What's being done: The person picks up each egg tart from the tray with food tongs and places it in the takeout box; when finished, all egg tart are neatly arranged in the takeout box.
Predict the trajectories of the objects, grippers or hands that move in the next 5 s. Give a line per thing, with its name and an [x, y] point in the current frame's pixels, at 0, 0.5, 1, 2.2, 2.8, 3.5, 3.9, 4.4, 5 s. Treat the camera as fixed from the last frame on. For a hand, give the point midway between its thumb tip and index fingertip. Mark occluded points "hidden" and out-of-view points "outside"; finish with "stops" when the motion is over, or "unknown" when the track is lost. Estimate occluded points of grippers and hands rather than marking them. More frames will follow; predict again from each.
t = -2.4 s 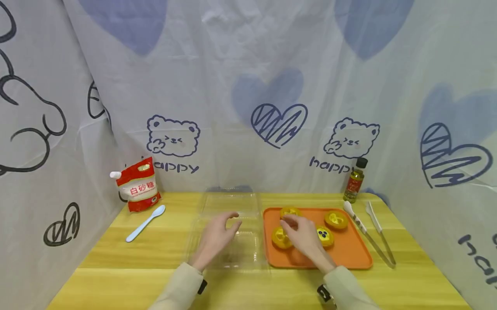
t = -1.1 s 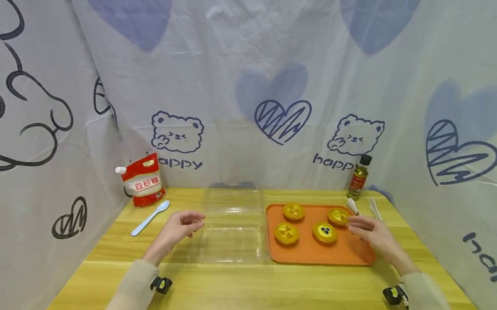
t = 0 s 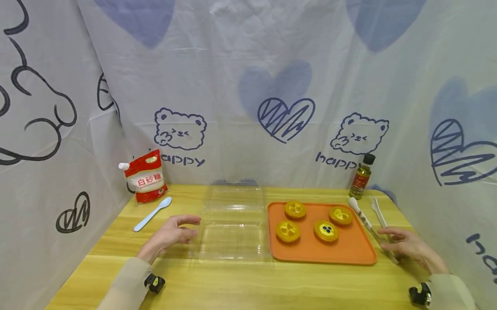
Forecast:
white-tipped food tongs: [378, 228] [379, 228] [379, 229] [376, 221] [371, 227] [368, 230] [368, 230] [368, 229] [359, 223]
egg tart with yellow fruit: [341, 216] [341, 216] [341, 216] [341, 216] [341, 216] [341, 216] [341, 216] [340, 214] [331, 208]
right hand: [371, 234] [371, 235] [373, 234] [375, 225] [370, 229] [369, 230] [369, 230] [367, 230] [357, 224]

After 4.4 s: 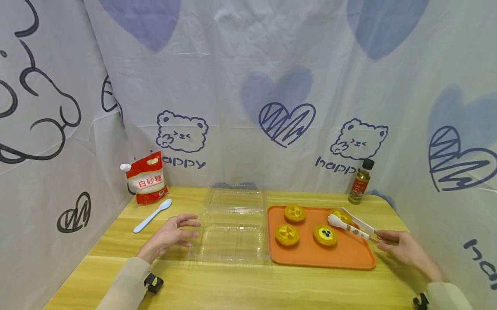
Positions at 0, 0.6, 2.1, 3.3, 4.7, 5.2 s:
white-tipped food tongs: [367, 232] [359, 226] [290, 224] [256, 230] [245, 232] [244, 232]
egg tart with yellow fruit: [339, 218] [331, 212] [261, 211] [227, 224] [217, 229] [215, 230]
right hand: [366, 235] [356, 228] [295, 226] [263, 229] [251, 230] [250, 229]

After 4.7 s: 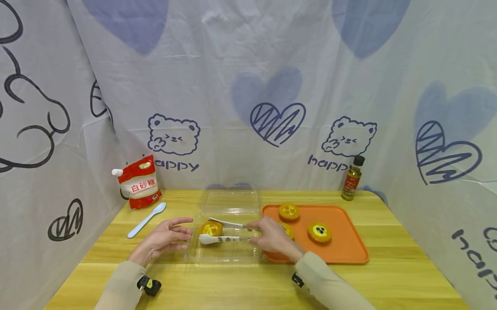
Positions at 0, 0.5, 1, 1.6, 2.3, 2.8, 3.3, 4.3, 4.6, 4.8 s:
white-tipped food tongs: [240, 232] [239, 232] [241, 231] [241, 230] [244, 230] [244, 231] [255, 227] [293, 226] [307, 226] [313, 226]
right hand: [245, 230] [245, 229] [247, 229] [245, 228] [249, 227] [249, 227] [260, 225] [297, 226] [311, 225] [317, 225]

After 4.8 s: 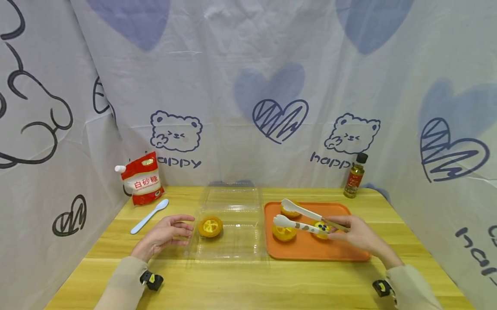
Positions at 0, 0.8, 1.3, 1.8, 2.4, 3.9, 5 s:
white-tipped food tongs: [315, 223] [337, 223] [350, 226] [355, 233] [356, 237] [335, 227] [287, 222]
egg tart with blueberries: [322, 229] [322, 229] [322, 229] [322, 229] [322, 229] [301, 218] [254, 211]
right hand: [319, 222] [338, 224] [350, 227] [357, 233] [359, 237] [337, 226] [292, 222]

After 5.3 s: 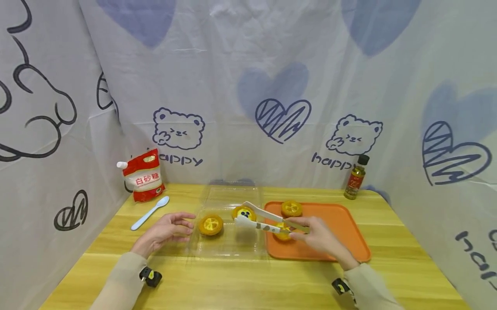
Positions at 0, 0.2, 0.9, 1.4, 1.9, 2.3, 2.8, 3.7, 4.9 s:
white-tipped food tongs: [277, 224] [267, 229] [249, 236] [246, 237] [255, 234] [258, 235] [252, 237] [259, 233] [300, 225]
egg tart with blueberries: [244, 215] [235, 223] [217, 238] [214, 241] [217, 243] [217, 243] [213, 245] stops
right hand: [282, 224] [273, 228] [257, 231] [254, 232] [261, 230] [264, 230] [260, 231] [265, 228] [304, 224]

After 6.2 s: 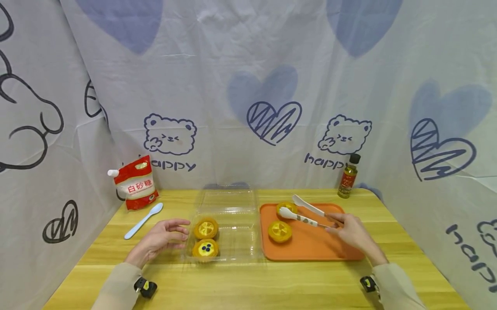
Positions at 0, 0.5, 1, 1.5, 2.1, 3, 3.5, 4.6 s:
white-tipped food tongs: [318, 218] [314, 218] [313, 218] [314, 217] [309, 215] [297, 214] [286, 217] [261, 225]
egg tart with yellow fruit: [287, 210] [287, 210] [286, 210] [287, 209] [279, 204] [266, 203] [253, 207] [231, 222]
right hand: [319, 218] [316, 218] [314, 218] [316, 217] [311, 215] [301, 215] [290, 218] [266, 224]

